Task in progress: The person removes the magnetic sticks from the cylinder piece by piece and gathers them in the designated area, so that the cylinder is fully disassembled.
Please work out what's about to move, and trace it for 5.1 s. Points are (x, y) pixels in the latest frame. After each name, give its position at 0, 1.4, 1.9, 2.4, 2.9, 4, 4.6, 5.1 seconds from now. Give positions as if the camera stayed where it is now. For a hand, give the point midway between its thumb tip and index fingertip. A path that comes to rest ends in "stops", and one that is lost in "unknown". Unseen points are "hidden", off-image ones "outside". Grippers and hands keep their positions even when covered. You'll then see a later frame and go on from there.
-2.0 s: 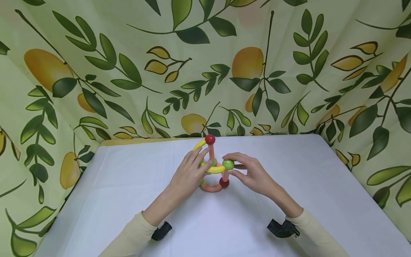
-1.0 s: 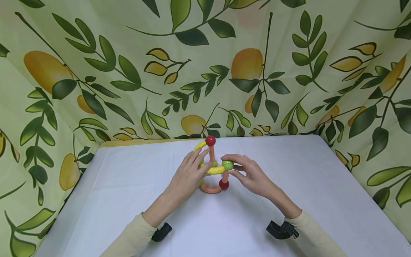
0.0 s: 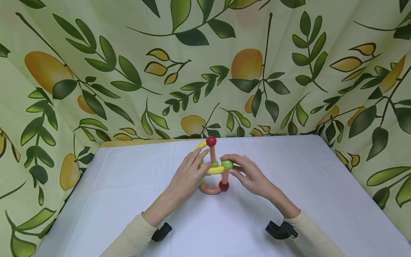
green magnetic ball: (227, 165) (226, 164) (227, 164) (226, 162) (240, 153) (263, 159) stops
right hand: (227, 168) (226, 166) (226, 165) (225, 163) (240, 155) (264, 160) (267, 158) (255, 169)

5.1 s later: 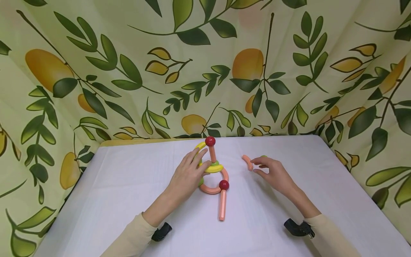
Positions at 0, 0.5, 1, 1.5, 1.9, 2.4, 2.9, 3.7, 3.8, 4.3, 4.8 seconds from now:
curved yellow magnetic stick: (214, 169) (214, 169) (212, 172) (207, 172) (202, 172) stops
right hand: (256, 169) (241, 184) (231, 193) (227, 197) (224, 202) (224, 203) (224, 205) (226, 208) (226, 209) (228, 210) (226, 207)

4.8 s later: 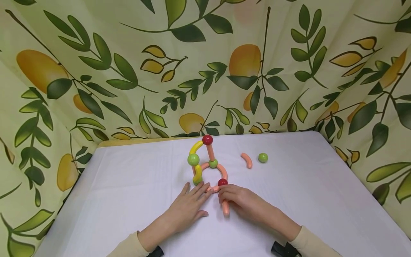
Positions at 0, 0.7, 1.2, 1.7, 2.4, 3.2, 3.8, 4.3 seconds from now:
straight pink magnetic stick: (225, 204) (227, 184) (229, 178) (229, 177) (232, 173) (237, 168) (243, 169) (272, 160)
left hand: (213, 204) (213, 204) (220, 205) (227, 201) (228, 200) unknown
right hand: (225, 206) (226, 189) (227, 186) (227, 185) (231, 177) (239, 166) (244, 168) (275, 159)

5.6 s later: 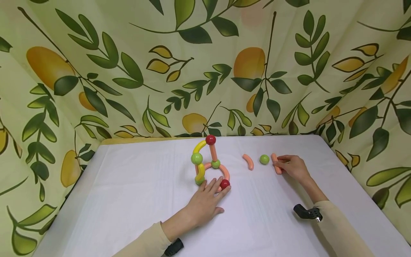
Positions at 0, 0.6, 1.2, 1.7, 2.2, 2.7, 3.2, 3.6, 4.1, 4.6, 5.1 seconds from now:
curved yellow magnetic stick: (202, 171) (202, 171) (202, 171) (202, 171) (202, 171) (202, 171) (204, 174) (212, 177) (221, 179) stops
curved yellow magnetic stick: (199, 146) (199, 146) (199, 146) (199, 146) (199, 146) (199, 146) (198, 148) (195, 155) (198, 166) (198, 161) (198, 161)
right hand: (280, 162) (285, 157) (271, 160) (251, 166) (233, 174) (225, 178) (225, 178) (228, 174) (229, 170) (234, 166) (232, 170)

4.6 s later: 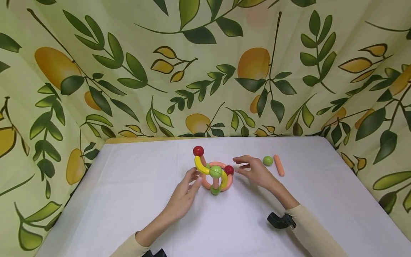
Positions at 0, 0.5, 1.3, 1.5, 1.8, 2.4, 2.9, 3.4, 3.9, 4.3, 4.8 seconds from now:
curved yellow magnetic stick: (224, 180) (224, 180) (225, 180) (226, 182) (226, 182) (238, 176) (259, 175) (267, 178) stops
left hand: (203, 173) (208, 169) (224, 172) (223, 173) stops
right hand: (237, 167) (235, 171) (226, 178) (225, 181) (224, 180) (238, 174) (260, 173) (267, 179) (269, 178) (266, 174) (255, 175)

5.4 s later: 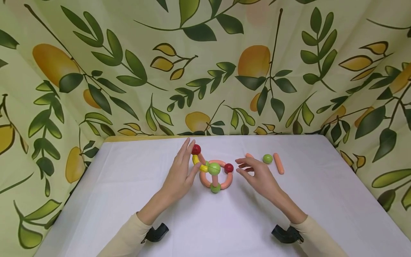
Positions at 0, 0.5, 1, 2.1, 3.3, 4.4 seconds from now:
right hand: (239, 169) (224, 167) (217, 171) (220, 171) (218, 170) (213, 172)

